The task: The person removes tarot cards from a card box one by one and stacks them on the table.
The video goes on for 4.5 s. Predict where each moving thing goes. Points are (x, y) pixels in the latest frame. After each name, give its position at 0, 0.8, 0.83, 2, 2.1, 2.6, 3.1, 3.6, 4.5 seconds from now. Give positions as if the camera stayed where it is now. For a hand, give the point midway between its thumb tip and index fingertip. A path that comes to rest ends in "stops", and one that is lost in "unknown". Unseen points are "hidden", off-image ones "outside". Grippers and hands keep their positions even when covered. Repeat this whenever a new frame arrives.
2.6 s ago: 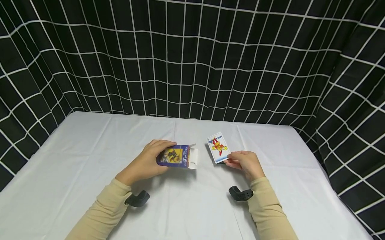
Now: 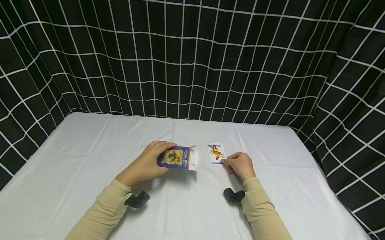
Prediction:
right hand: (230, 157) (224, 149) (224, 149) (223, 149) (224, 147) (219, 144) (207, 150) (203, 153) (205, 153)

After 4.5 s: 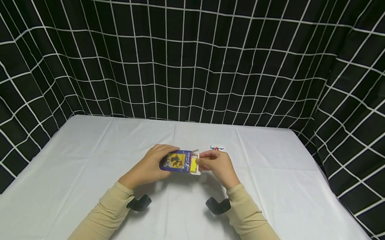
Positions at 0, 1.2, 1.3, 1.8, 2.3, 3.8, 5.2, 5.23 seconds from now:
yellow tarot card with red-robed magician: (194, 165) (199, 163) (201, 164) (208, 163) (215, 155) (222, 147) (218, 153) (219, 153)
right hand: (206, 155) (217, 152) (219, 152) (228, 152) (237, 148) (233, 154) (231, 160) (231, 160)

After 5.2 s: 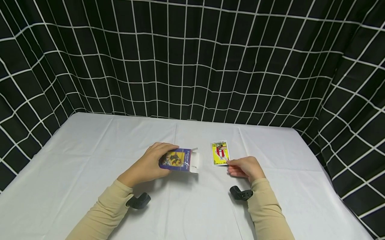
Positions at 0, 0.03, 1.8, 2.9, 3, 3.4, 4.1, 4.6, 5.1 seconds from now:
right hand: (232, 159) (233, 159) (233, 163) (217, 154) (216, 154) (210, 153) (205, 156) (207, 155) (212, 152)

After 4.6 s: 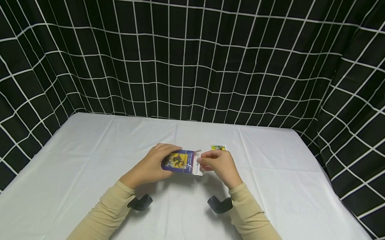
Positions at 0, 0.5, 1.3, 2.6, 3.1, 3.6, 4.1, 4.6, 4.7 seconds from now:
grey-white tarot card with red-dressed figure: (197, 163) (199, 162) (206, 161) (220, 147) (222, 145) (223, 148) (222, 150) stops
right hand: (207, 155) (212, 152) (225, 151) (241, 145) (239, 149) (237, 154) (235, 156) stops

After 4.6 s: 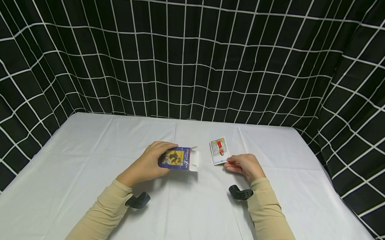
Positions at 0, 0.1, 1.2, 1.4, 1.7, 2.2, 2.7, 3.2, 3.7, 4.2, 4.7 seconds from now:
right hand: (233, 156) (233, 156) (233, 162) (233, 163) (233, 164) (233, 156) (223, 147) (210, 149) (204, 153) (204, 154) (211, 151)

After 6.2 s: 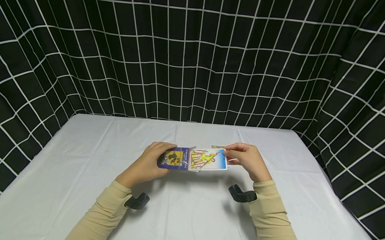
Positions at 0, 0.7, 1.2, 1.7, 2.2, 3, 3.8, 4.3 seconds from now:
tarot card with wands and blue sky: (208, 159) (219, 147) (221, 145) (223, 147) (223, 148) (221, 151) (220, 155) (220, 156)
right hand: (230, 148) (240, 143) (242, 145) (240, 151) (236, 156) (233, 156) (232, 161) (231, 163)

